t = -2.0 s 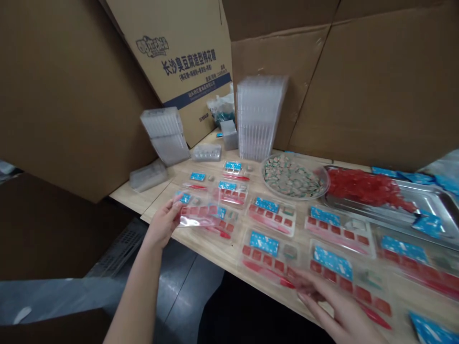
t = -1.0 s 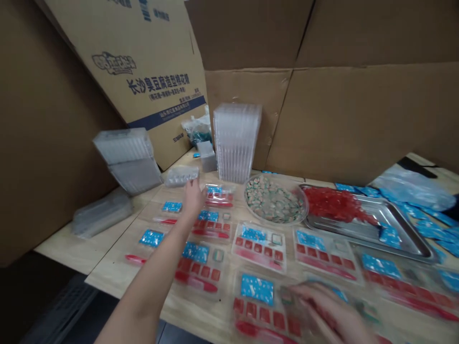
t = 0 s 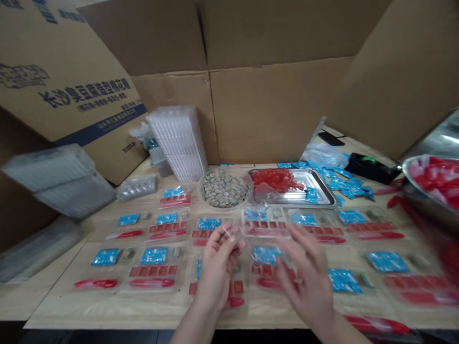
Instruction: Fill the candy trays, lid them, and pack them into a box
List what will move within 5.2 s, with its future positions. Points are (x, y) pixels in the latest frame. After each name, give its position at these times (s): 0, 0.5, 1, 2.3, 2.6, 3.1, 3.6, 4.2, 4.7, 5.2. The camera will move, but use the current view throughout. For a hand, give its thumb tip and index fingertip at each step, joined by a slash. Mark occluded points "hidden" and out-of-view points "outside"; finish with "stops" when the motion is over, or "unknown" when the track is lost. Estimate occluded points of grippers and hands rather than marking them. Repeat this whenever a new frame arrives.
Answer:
clear plastic candy insert: (260, 225) (268, 229) (276, 257) (280, 254) (275, 267) (274, 273) (281, 267) (278, 262) stops
small red candy packet: hidden hidden hidden (283, 230) (275, 254) (271, 267) hidden hidden hidden hidden
left hand: (235, 234)/(229, 225) (231, 248)/(228, 231) (251, 250)/(246, 232) (274, 254)/(272, 240) (270, 261)/(273, 248) (274, 264)/(268, 264) (279, 292)/(282, 293) (274, 292)/(278, 295) stops
right hand: (282, 258)/(282, 236) (304, 260)/(293, 249) (318, 259)/(307, 242) (288, 228)/(279, 218) (282, 259)/(273, 240) (279, 270)/(270, 261) (304, 256)/(296, 250) (285, 216)/(283, 217) (283, 231)/(276, 227) (290, 206)/(286, 206)

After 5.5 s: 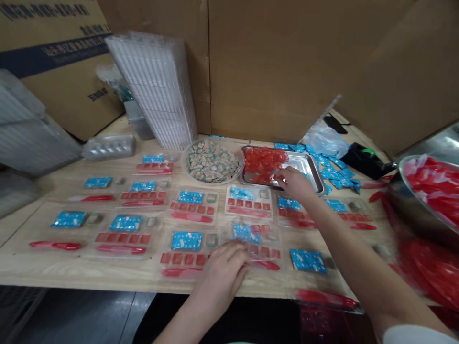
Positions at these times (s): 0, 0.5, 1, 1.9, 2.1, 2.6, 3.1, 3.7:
clear plastic candy insert: (255, 235) (252, 242) (251, 242) (251, 237) (249, 243) (248, 242) (248, 231) (243, 239)
small red candy packet: (274, 178) (262, 247) (252, 230) hidden hidden hidden hidden hidden
small red candy packet: hidden hidden hidden hidden hidden hidden (257, 195) (240, 245)
left hand: (244, 264)/(251, 266) (260, 245)/(256, 248) (244, 265)/(249, 260) (242, 262)/(246, 263) (242, 261)/(244, 263) (240, 261)/(244, 264) (236, 247)/(241, 237) (235, 245)/(235, 250)
right hand: (277, 178)/(275, 179) (262, 241)/(262, 243) (254, 230)/(250, 229) (256, 201)/(252, 198) (238, 227)/(232, 224) (240, 227)/(237, 230) (261, 195)/(260, 198) (245, 245)/(239, 234)

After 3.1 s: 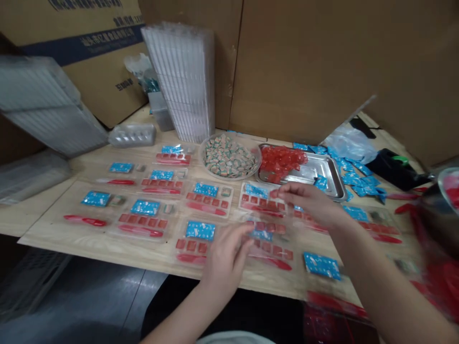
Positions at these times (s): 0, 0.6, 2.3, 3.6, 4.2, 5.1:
clear plastic candy insert: (265, 228) (260, 235) (195, 215) (92, 212) stops
small red candy packet: (275, 194) (257, 240) hidden hidden hidden hidden
left hand: (252, 242)/(258, 233) (252, 240)/(250, 245) (160, 222)/(162, 214) (69, 201)/(73, 193) (181, 230)/(190, 224) (233, 143)/(229, 144)
right hand: (279, 194)/(277, 198) (261, 241)/(255, 230) (280, 252)/(273, 231) unknown

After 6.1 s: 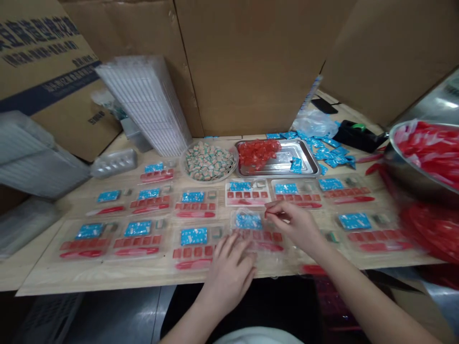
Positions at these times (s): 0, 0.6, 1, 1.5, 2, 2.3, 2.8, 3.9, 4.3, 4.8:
clear plastic candy insert: (255, 234) (254, 232) (256, 231) (258, 237) (256, 235) (256, 232) (254, 229) (255, 231) (254, 230) (254, 225)
left hand: (247, 264)/(253, 257) (241, 261)/(246, 262) (272, 264)/(268, 238) (243, 262)/(247, 250) (257, 258)/(253, 234) (246, 252)/(253, 233) (242, 245)/(249, 229) (247, 251)/(252, 246) (249, 253)/(254, 251) (250, 251)/(255, 249)
right hand: (270, 214)/(269, 216) (290, 213)/(280, 210) (288, 212)/(276, 200) (275, 214)/(268, 212) (267, 230)/(260, 227) (264, 229)/(260, 229) (259, 171)/(257, 172) (265, 221)/(261, 218) (252, 223)/(252, 224) (262, 168)/(258, 166)

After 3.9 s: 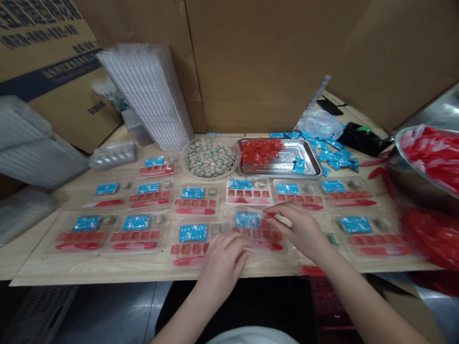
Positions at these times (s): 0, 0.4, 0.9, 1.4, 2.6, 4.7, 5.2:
clear plastic candy insert: (257, 230) (256, 229) (255, 224) (255, 227) (255, 225) (166, 221) (105, 194)
left hand: (248, 250)/(253, 245) (249, 251)/(254, 250) (250, 250)/(256, 248) (248, 248)/(254, 249) (248, 248)/(253, 249) (122, 217)/(122, 207) (91, 183)/(85, 178)
right hand: (267, 220)/(264, 217) (254, 222)/(253, 223) (265, 167)/(262, 165) (245, 215)/(241, 213) (240, 200)/(240, 202) unknown

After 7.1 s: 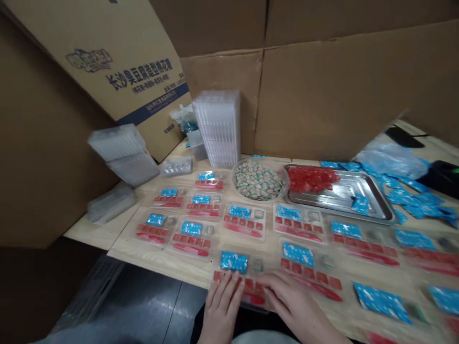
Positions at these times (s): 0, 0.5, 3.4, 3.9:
whitish tray with candy, blue packet and red knife: (245, 221) (241, 219) (147, 222) (141, 217)
left hand: (236, 298)/(244, 283) (230, 297)/(240, 285) (139, 225)/(134, 223) (137, 214)/(130, 213)
right hand: (267, 289)/(254, 285) (255, 219)/(251, 218) unknown

